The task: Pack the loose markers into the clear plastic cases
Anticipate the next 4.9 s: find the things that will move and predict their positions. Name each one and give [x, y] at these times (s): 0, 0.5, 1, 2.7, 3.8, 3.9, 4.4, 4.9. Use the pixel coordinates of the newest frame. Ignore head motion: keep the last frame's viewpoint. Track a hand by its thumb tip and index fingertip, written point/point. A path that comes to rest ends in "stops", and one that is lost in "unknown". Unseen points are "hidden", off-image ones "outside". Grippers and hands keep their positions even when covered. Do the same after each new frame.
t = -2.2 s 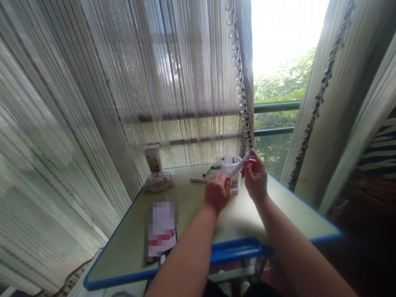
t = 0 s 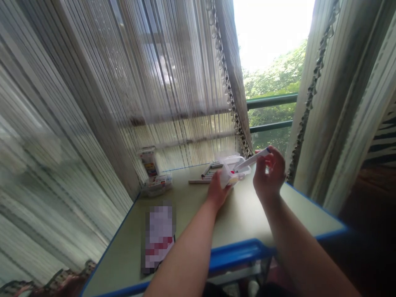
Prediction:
white marker with blue cap: [252, 159] [239, 162] [236, 164] hidden hidden hidden hidden hidden
white marker with yellow cap: [199, 182] [199, 182] [199, 182] [200, 182] [205, 182] [208, 181] [208, 170] [211, 167]
right hand: [259, 160]/[268, 147] [244, 162]/[241, 153] [239, 164]/[234, 160] [237, 168]/[237, 159] [218, 186]/[215, 182] [221, 184]/[218, 180] [220, 182]/[221, 177] [228, 174]/[227, 172]

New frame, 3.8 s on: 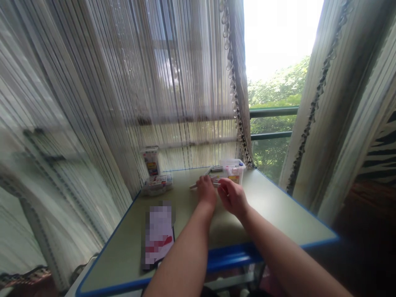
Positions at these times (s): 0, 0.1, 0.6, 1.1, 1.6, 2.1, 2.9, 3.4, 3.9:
white marker with yellow cap: [205, 185] [209, 184] [210, 173] [213, 170] [240, 174] [241, 180] [244, 185] stops
left hand: [210, 183]/[211, 180] [209, 178]/[210, 175] [203, 167]/[208, 168] [205, 167]/[209, 167] [223, 182]/[229, 183] [233, 198]/[237, 196] [240, 194]/[246, 202] [241, 200]/[243, 201] [241, 200]/[245, 201]
right hand: [219, 190]/[217, 185] [222, 188]/[219, 184] [222, 186]/[222, 181] [230, 179]/[229, 177] [257, 168]/[257, 162] [249, 170]/[248, 163] [256, 170]/[250, 164] [252, 167]/[253, 164] [252, 168]/[256, 164]

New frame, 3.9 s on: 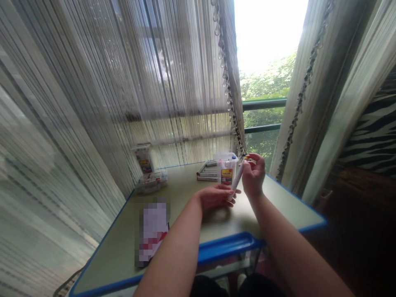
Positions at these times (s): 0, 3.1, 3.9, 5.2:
clear plastic marker case with open lid: [228, 170] [224, 167] [217, 167] hidden
white marker with yellow cap: [238, 176] [240, 161] [223, 168] hidden
left hand: [234, 193]/[238, 193] [222, 178]/[214, 166] [214, 173]/[207, 167] unknown
right hand: [245, 161]/[248, 156] [253, 163]/[253, 162] [228, 172]/[226, 170] [226, 178]/[218, 177]

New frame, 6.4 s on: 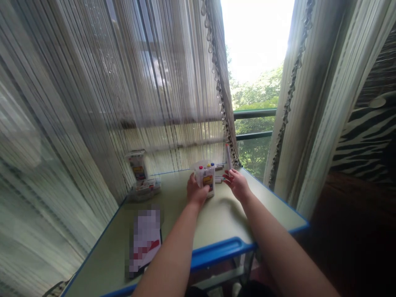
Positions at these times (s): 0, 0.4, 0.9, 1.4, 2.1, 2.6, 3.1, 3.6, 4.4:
white marker with orange cap: [228, 158] [230, 155] [209, 172] [208, 175] [206, 169] [204, 173] [206, 174] [206, 173] [212, 177]
right hand: [228, 170]/[228, 170] [224, 171]/[227, 166] [216, 193]/[211, 183] [215, 187]/[212, 184] [217, 184]/[217, 181] [217, 186]/[221, 180] [216, 187]/[215, 180] [215, 185]/[212, 181] [225, 171]/[223, 171]

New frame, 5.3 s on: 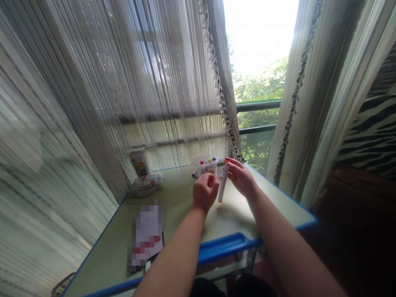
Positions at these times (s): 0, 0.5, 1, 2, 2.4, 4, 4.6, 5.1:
white marker with orange cap: [223, 181] [222, 169] [229, 158] [214, 167] [215, 169] hidden hidden hidden
white marker with brown cap: hidden hidden hidden hidden hidden [218, 175] [219, 176] [233, 150]
right hand: [227, 164]/[225, 160] [238, 158]/[238, 154] [248, 156]/[249, 154] [224, 170]/[218, 165] [224, 170]/[217, 167] [220, 183]/[218, 176] [226, 175]/[224, 177] [240, 161]/[236, 163]

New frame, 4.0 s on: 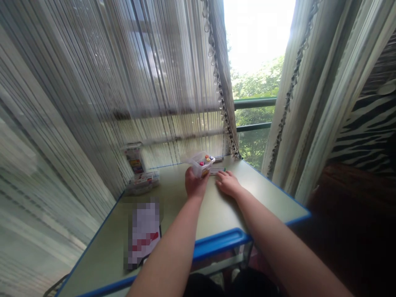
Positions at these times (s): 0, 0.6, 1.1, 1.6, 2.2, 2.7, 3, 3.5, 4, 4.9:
white marker with brown cap: [215, 172] [216, 173] [230, 148] [221, 163] [230, 171] [229, 170] [229, 170] [227, 170] [229, 170] [231, 168]
right hand: [217, 180]/[215, 173] [223, 172]/[221, 175] [237, 158]/[234, 160] [237, 159]/[241, 167] [241, 154]/[238, 159] [242, 155]/[238, 158] [241, 156]/[238, 156] [238, 155]/[237, 156] [239, 157]/[238, 155] [240, 157]/[242, 157]

